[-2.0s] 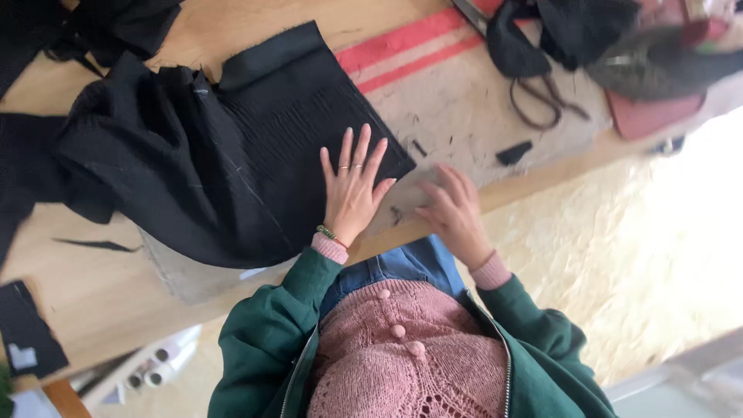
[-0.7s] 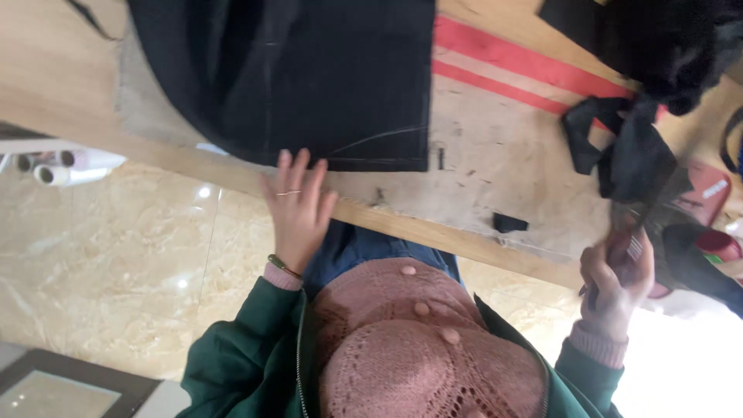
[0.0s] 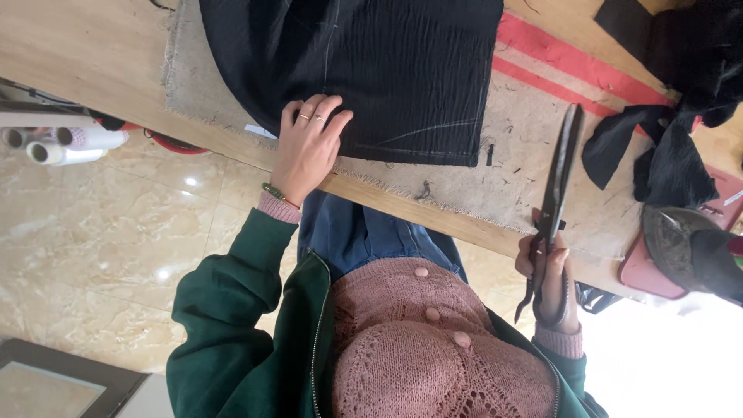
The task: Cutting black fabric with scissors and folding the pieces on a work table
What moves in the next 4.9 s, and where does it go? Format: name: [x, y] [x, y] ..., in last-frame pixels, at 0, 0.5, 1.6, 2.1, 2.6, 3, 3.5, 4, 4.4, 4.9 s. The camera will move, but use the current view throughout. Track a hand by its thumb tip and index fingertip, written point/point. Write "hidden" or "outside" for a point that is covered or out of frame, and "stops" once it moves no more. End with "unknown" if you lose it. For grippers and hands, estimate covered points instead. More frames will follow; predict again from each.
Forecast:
large tailor's scissors: [550, 221] [535, 253] [616, 151] [601, 133] [621, 121] [623, 128] [616, 124] [572, 118] [630, 119] [619, 130]
large chalk-marked black fabric: [348, 72] [349, 46] [415, 86] stops
left hand: [338, 128]/[350, 115] [408, 177]/[409, 144] [490, 200]/[472, 172] [474, 195]/[453, 175] [501, 184]/[475, 150] [459, 164]/[466, 154] [493, 176]/[483, 159] [490, 177]/[476, 151] [497, 177]/[476, 145] [510, 161]/[488, 112]
right hand: [568, 248]/[534, 213] [553, 288]/[508, 267] [681, 151]/[603, 156] [652, 135]/[626, 155] [681, 124]/[599, 115] [681, 123]/[602, 121] [675, 132]/[589, 119] [615, 130]/[558, 114] [704, 107]/[642, 147] [694, 117]/[617, 148]

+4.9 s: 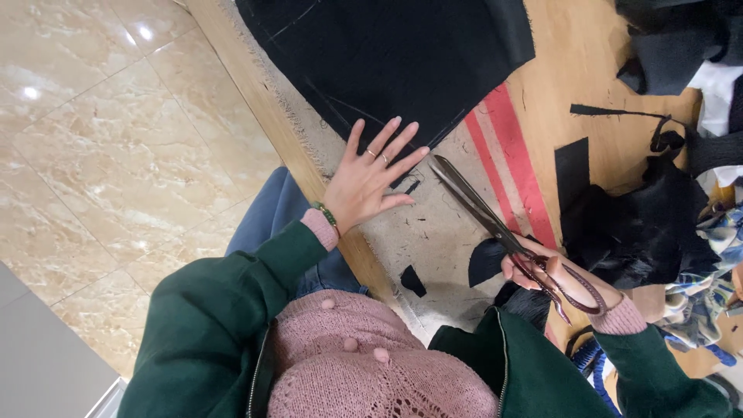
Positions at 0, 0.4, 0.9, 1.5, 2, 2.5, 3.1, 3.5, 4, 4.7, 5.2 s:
large tailor's scissors: [507, 236] [505, 239] [498, 233] [505, 230] [481, 215] [467, 210] [458, 197] [461, 194] [443, 176] [432, 160] [429, 153]
left hand: [417, 206]/[430, 148] [396, 241]/[402, 190] [381, 181]/[365, 130] [392, 223]/[395, 181] stops
right hand: [560, 264]/[497, 258] [554, 264]/[500, 270] [552, 263]/[500, 272] [560, 252]/[492, 240] [495, 251]/[473, 208] [482, 244]/[456, 194] [474, 228]/[455, 191] [478, 217]/[458, 187] [453, 195]/[433, 163] [452, 181]/[433, 155] [452, 171]/[433, 148]

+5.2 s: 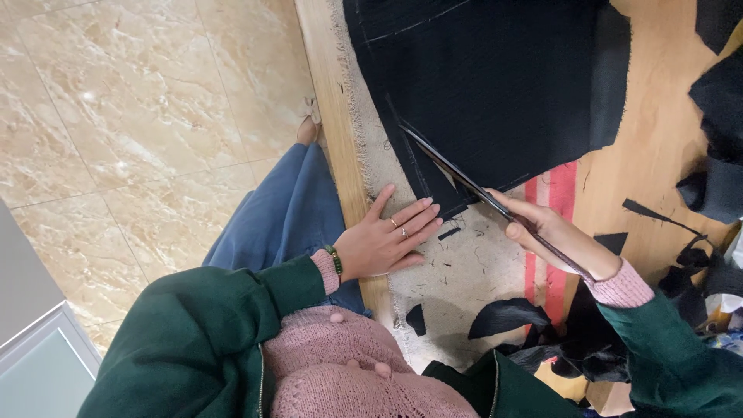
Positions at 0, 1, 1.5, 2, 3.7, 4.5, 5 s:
large tailor's scissors: [488, 199] [484, 179] [539, 255] [554, 240] stops
large chalk-marked black fabric: [488, 81] [488, 81] [488, 81] [488, 81] outside outside outside
triangular black fabric offcut: [432, 180] [429, 180] [435, 180] [468, 266] stops
left hand: [426, 257]/[443, 220] [427, 262]/[445, 221] [426, 258]/[447, 223] [307, 165]/[332, 143] outside outside outside
right hand: [506, 225]/[488, 192] [494, 205]/[478, 166] [521, 248]/[554, 219] [513, 267]/[550, 261] outside outside outside

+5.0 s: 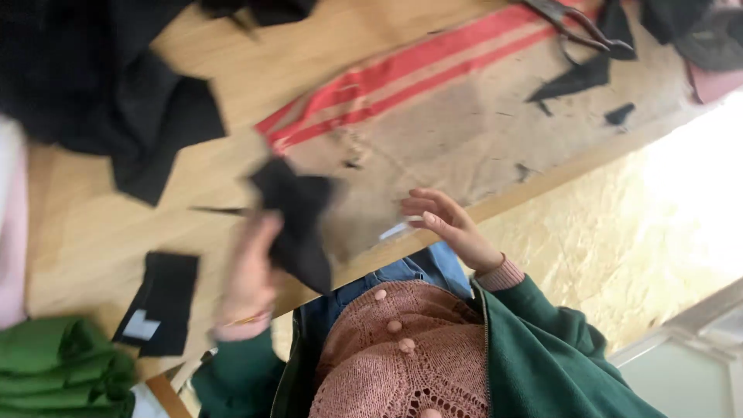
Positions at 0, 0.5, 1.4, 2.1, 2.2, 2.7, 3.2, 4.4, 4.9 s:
small black fabric panel: [296, 221] [457, 164] [456, 169] [453, 166] [458, 169] [555, 144] stops
small black fabric panel: hidden hidden outside outside outside [428, 122] [430, 148] [418, 151] [420, 166]
left hand: [269, 181]/[251, 172] [419, 160]/[392, 143] [204, 119]/[207, 102] [214, 27]/[197, 5] [328, 43]/outside [413, 170]/[422, 141] [384, 135]/[368, 112] [349, 207]/[329, 204] [350, 208]/[338, 209]
right hand: [422, 213]/[410, 186] [498, 181]/[497, 160] [495, 179]/[504, 159] [487, 190]/[491, 169] [508, 188]/[512, 173] [665, 142]/[695, 131] [451, 116]/[459, 94] [495, 177]/[500, 173] [489, 188]/[495, 189]

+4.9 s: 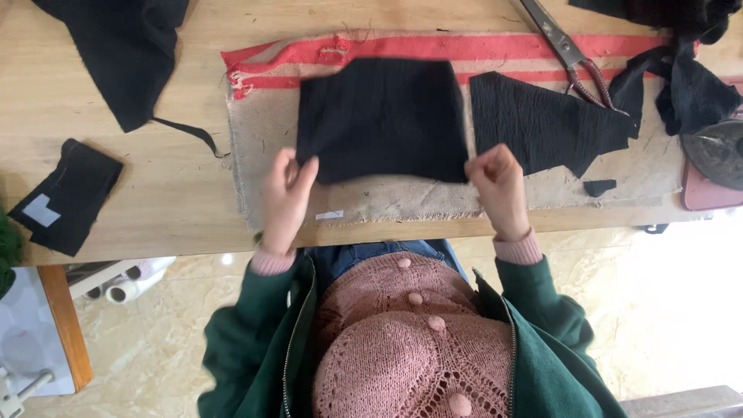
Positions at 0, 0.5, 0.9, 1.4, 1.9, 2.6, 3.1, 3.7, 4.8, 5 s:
small black fabric panel: [543, 122] [543, 122] [543, 122] [543, 132] [448, 207] [404, 196] [396, 155] [402, 143] [419, 95] [422, 92]
small black fabric panel: [383, 122] [390, 160] [405, 151] [407, 140] [441, 98] [441, 98] [441, 98] hidden [438, 85] [436, 92]
left hand: [316, 162]/[306, 162] [335, 130]/[317, 108] [338, 109]/[325, 105] [451, 216]/[464, 180] [446, 199]/[442, 187] [349, 121]/[347, 117] [339, 100]/[326, 88] [366, 105]/[365, 74] [377, 154]/[381, 157] [390, 174]/[392, 168]
right hand: [469, 167]/[474, 169] [435, 128]/[453, 99] [449, 109]/[465, 97] [560, 115]/[581, 108] [447, 204]/[469, 192] [452, 226]/[445, 211] [472, 136]/[485, 115] [456, 110]/[472, 87] [496, 153]/[495, 147] [506, 161]/[507, 148]

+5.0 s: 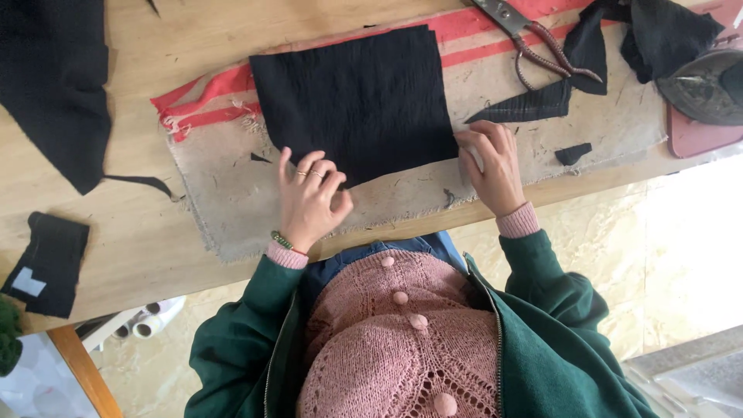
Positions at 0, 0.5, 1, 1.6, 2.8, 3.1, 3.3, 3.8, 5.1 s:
small black fabric panel: [354, 104] [355, 94] [364, 87] [357, 109] [360, 106] [356, 105] [358, 108] [349, 124] [362, 104]
left hand: [346, 185]/[346, 180] [413, 96]/[402, 73] [396, 151]/[392, 132] [325, 174]/[318, 158] [372, 152]/[370, 139] [433, 172]/[445, 140] [425, 178]/[435, 135] [315, 164]/[322, 147] [422, 154]/[438, 144]
right hand: [463, 149]/[459, 137] [481, 153]/[486, 139] [480, 152]/[484, 142] [421, 176]/[429, 158] [450, 173]/[455, 163] [450, 175]/[456, 162] [448, 175]/[459, 151] [442, 175]/[452, 151] [460, 171]/[466, 157]

